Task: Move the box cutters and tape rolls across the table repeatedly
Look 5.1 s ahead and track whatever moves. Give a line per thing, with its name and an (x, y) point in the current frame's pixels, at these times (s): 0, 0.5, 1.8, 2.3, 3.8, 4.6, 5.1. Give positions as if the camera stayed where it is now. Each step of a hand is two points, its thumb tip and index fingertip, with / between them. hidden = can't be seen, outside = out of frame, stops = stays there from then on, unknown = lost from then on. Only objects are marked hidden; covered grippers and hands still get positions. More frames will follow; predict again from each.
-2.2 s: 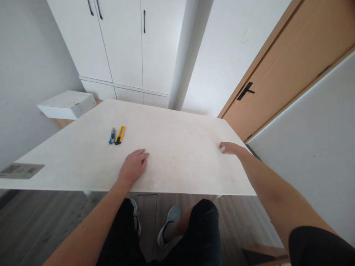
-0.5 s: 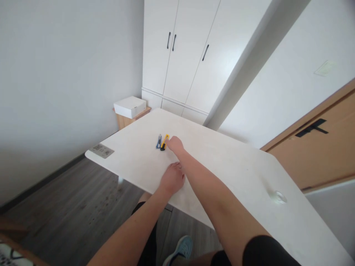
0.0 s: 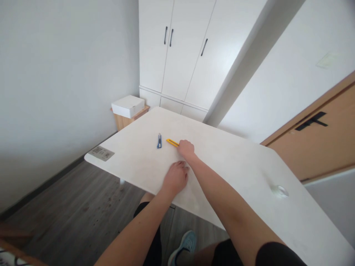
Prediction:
yellow box cutter: (175, 144) (278, 203) (284, 205) stops
blue box cutter: (159, 141) (159, 141) (159, 141) (266, 208) (298, 221) stops
right hand: (181, 146)/(180, 145) (285, 208)/(280, 203) (162, 145)/(164, 143) (273, 213)/(268, 210) (234, 200)/(237, 188) stops

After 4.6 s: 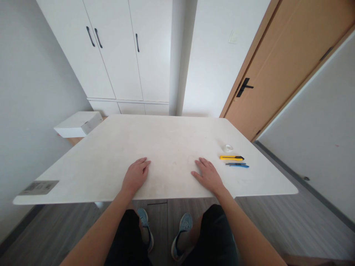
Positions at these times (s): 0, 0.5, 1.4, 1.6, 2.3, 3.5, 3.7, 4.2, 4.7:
yellow box cutter: (232, 157) (232, 157) (232, 157) (232, 157) (228, 158) (85, 160) (89, 164) stops
blue box cutter: (237, 165) (237, 165) (237, 165) (237, 165) (232, 159) (88, 157) (92, 153) (97, 155) (97, 155)
right hand: (193, 171)/(196, 161) (193, 171)/(196, 161) (193, 171)/(195, 161) (198, 169)/(197, 163) (236, 161)/(230, 158) (94, 161)/(93, 158) (92, 158)/(96, 155) (164, 145)/(165, 140) unknown

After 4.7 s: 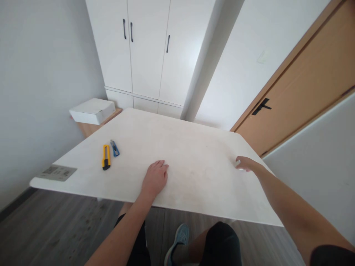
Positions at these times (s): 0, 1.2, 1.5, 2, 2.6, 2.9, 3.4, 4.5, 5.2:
clear tape roll: hidden (121, 135) (121, 135) (121, 135) (120, 133) (123, 130) (131, 131) (136, 133) (136, 133)

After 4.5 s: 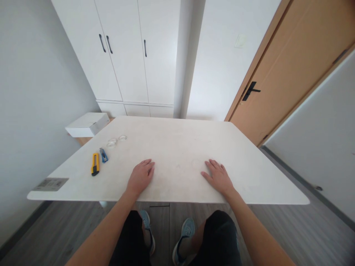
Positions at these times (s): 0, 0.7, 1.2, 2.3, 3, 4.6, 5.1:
clear tape roll: (112, 143) (112, 143) (112, 143) (112, 143) (112, 143) (121, 137) (123, 138)
right hand: (203, 172)/(206, 162) (203, 172)/(206, 162) (203, 172)/(206, 162) (203, 168)/(204, 162) (120, 141)/(113, 138) (123, 136)/(119, 134) (124, 139)/(119, 137)

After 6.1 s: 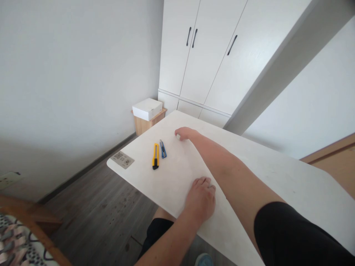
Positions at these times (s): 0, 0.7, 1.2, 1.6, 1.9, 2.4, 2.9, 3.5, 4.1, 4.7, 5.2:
yellow box cutter: (156, 157) (156, 157) (156, 157) (156, 157) (156, 157) (156, 157) (156, 157) (156, 157) (152, 154) (322, 224) (350, 253)
clear tape roll: (179, 136) (241, 178) (249, 193) (249, 193) (298, 202) (337, 221) (342, 224) stops
clear tape roll: (179, 138) (240, 181) (247, 195) (247, 195) (296, 205) (335, 226) (339, 228) stops
left hand: (214, 193)/(215, 193) (212, 192)/(214, 187) stops
right hand: (181, 140)/(175, 136) (243, 185)/(234, 175) (252, 202)/(242, 189) (251, 202)/(241, 189) (300, 213)/(286, 197) (342, 234)/(326, 218) (340, 231)/(332, 206) (172, 166)/(172, 168) (157, 160)/(157, 157) (335, 236)/(330, 233) outside/(354, 252)

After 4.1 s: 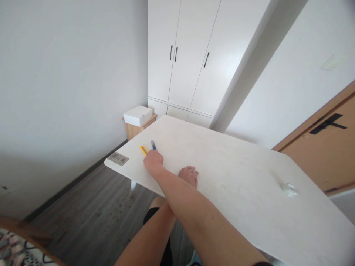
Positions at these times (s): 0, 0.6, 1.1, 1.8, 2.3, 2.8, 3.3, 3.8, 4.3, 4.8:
yellow box cutter: (145, 152) (275, 188) (296, 208) (299, 209) stops
blue box cutter: (154, 146) (154, 146) (154, 146) (154, 146) (154, 146) (170, 149) (304, 219) (310, 223) (324, 228) (324, 228)
right hand: (149, 157)/(149, 154) (282, 195)/(280, 194) (308, 215)/(299, 207) (233, 171)/(230, 171) (150, 151)/(156, 148) (175, 155)/(176, 154) (313, 226)/(307, 220) (315, 228)/(310, 218) (237, 200)/(239, 188) (237, 200)/(240, 188)

